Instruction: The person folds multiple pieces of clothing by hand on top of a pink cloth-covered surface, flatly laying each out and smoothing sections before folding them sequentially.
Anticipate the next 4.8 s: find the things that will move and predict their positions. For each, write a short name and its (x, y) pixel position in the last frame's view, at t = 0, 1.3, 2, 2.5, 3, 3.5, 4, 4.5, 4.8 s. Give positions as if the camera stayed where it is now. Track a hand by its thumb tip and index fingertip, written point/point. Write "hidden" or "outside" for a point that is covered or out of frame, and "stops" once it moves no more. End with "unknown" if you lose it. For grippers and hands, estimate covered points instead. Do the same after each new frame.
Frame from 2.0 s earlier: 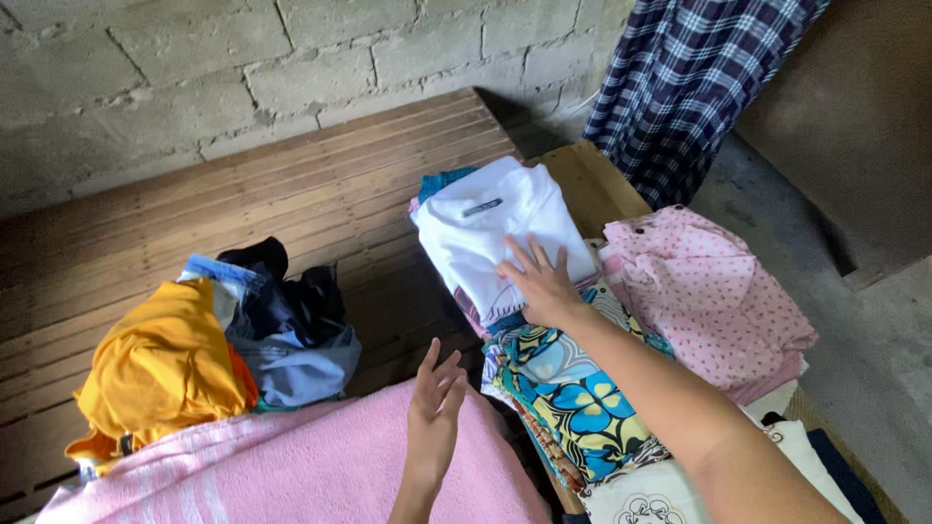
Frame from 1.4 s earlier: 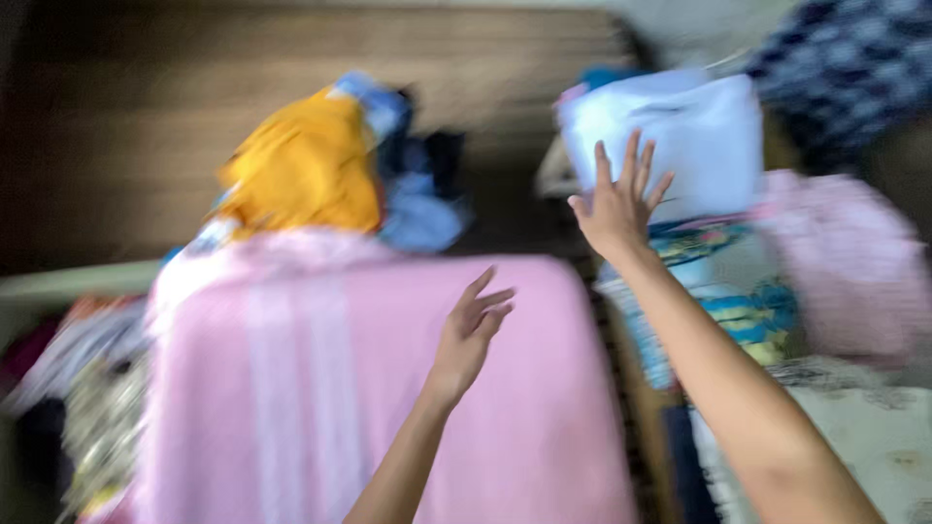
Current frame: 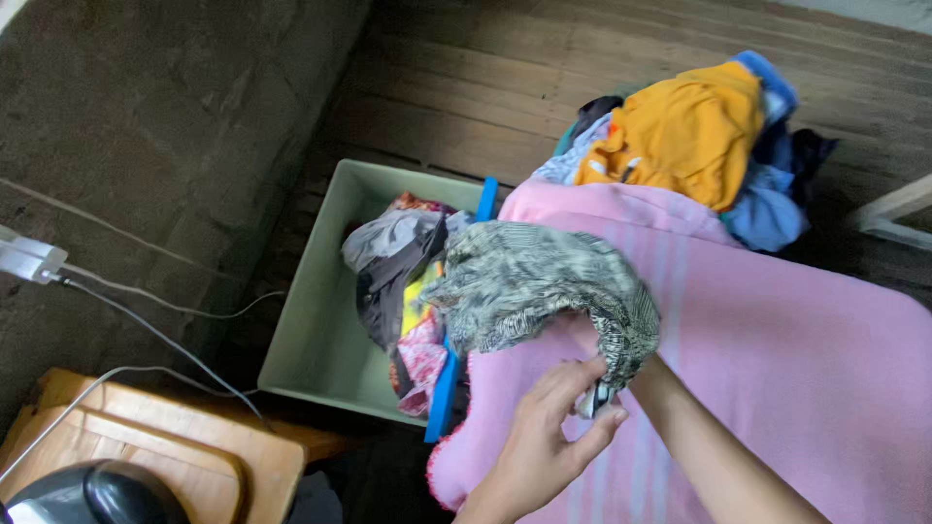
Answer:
gray-green patterned garment: (542, 287) (725, 424) (851, 496) (869, 498) (887, 484) (846, 443) (678, 403) (677, 417) (694, 453)
left hand: (615, 416)/(600, 358) (619, 375)/(597, 348) (776, 468)/(787, 430) (883, 443)/(878, 351) (828, 341)/(829, 308) (659, 274)/(702, 284) (593, 346)/(590, 315) (693, 390)/(696, 359) (890, 497)/(879, 481)
right hand: (545, 257)/(548, 233) outside/(921, 512) outside/(926, 510) outside outside outside (801, 432)/(809, 414) (735, 523)/(730, 499) (742, 437)/(735, 425)

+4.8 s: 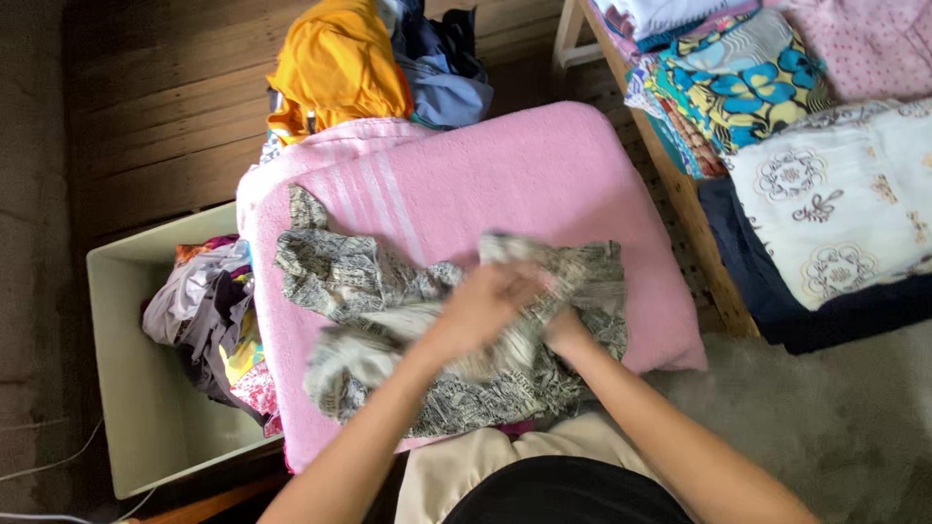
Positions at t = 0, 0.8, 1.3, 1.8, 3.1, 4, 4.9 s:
gray-green patterned garment: (451, 335) (462, 297) (485, 326) (570, 230) (488, 271) (487, 288) (482, 243)
left hand: (542, 291)/(549, 283) (354, 284)/(379, 283) (517, 323)/(499, 307) (358, 140)/(399, 139) (303, 368)/(290, 357) (292, 403)/(314, 331) (327, 358)/(343, 352)
right hand: (508, 302)/(506, 296) (584, 225)/(605, 185) (543, 351)/(541, 328) (796, 215)/(812, 208) (653, 292)/(660, 284) (581, 312)/(570, 309) (479, 365)/(471, 336)

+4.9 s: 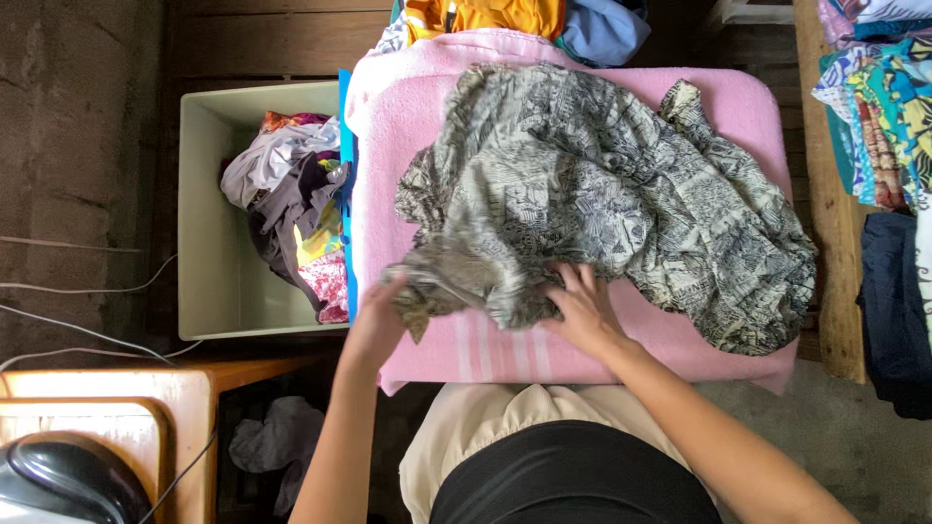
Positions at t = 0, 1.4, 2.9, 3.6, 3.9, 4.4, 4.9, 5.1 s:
gray-green patterned garment: (590, 201) (578, 204) (612, 196) (666, 189) (723, 209) (772, 276) (744, 251) (730, 234)
left hand: (401, 280)/(415, 277) (479, 309)/(474, 274) (477, 256)/(471, 259) (608, 281)/(611, 236) (646, 297)/(666, 246) (614, 275)/(639, 272) (553, 195)/(573, 182) (558, 222)/(609, 217)
right hand: (545, 326)/(545, 294) (564, 319)/(553, 309) (472, 179)/(474, 174) (656, 304)/(651, 291) (705, 325)/(705, 312) outside outside (898, 39)/(915, 1)

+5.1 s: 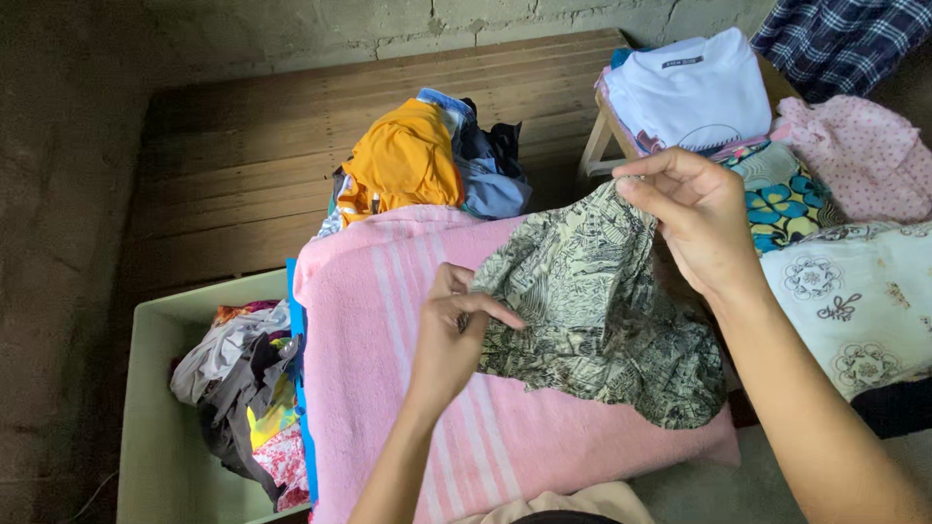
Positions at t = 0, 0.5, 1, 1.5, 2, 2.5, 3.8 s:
gray-green patterned garment: (590, 306) (590, 303) (595, 297) (604, 303) (535, 308) (527, 290) outside
left hand: (484, 320)/(515, 309) (575, 323)/(536, 297) (597, 311)/(545, 270) (533, 309)/(519, 299) (389, 261)/(394, 245) (384, 254)/(413, 233) outside
right hand: (628, 191)/(626, 174) (591, 201)/(594, 190) (598, 200)/(601, 185) (643, 203)/(647, 184) (607, 276)/(601, 263) (596, 334)/(594, 316) outside

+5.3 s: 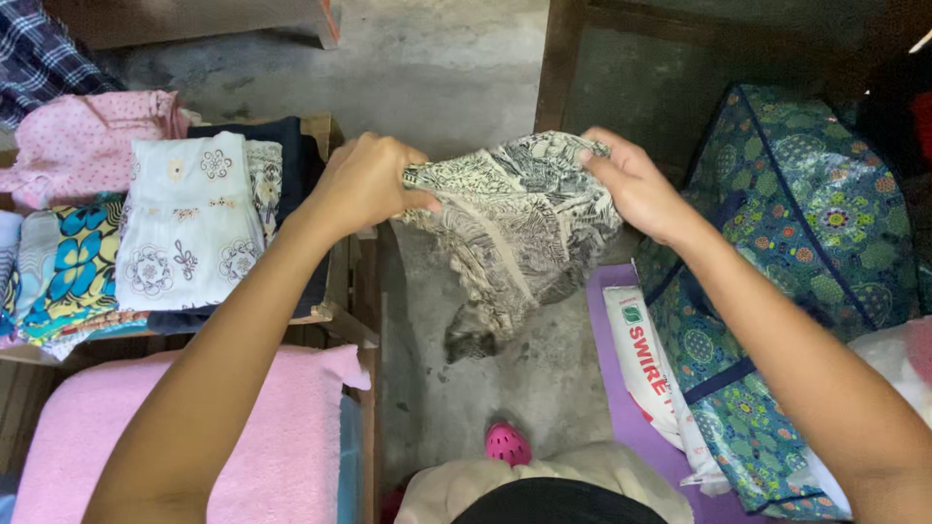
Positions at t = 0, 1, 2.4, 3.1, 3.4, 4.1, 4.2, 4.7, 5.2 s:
gray-green patterned garment: (510, 226) (462, 256) outside (248, 478) (239, 484) outside outside outside outside
left hand: (438, 215)/(417, 161) (382, 229)/(382, 193) outside outside outside outside outside outside outside
right hand: (578, 157)/(566, 166) (550, 250)/(540, 249) (199, 436)/(152, 437) (306, 482)/(252, 502) (303, 483)/(254, 500) (263, 449)/(242, 449) (259, 450)/(237, 451) (136, 393)/(109, 396) (132, 368)/(106, 386)

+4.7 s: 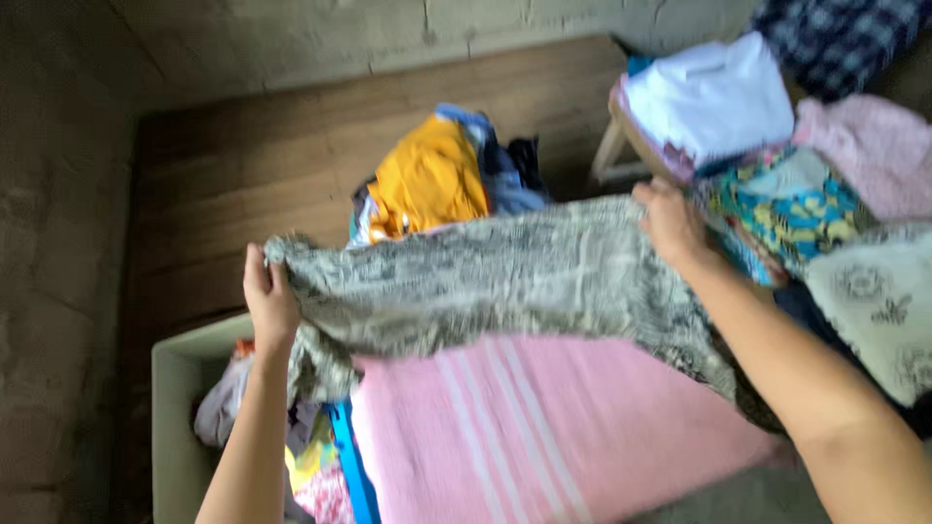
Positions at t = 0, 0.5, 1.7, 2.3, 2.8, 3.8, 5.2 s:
gray-green patterned garment: (510, 279) (515, 216) (548, 309) (545, 311) (545, 307) (547, 293) (525, 290)
left hand: (278, 260)/(280, 247) (285, 302)/(290, 287) (396, 442)/(368, 408) (439, 459)/(438, 451) (435, 451)/(435, 440) (563, 382)/(574, 336) (529, 361)/(534, 340)
right hand: (642, 222)/(636, 200) (683, 220)/(662, 205) (577, 402)/(564, 364) (519, 405)/(515, 406) (533, 402)/(532, 398) (691, 323)/(703, 316) (679, 250)/(686, 240)

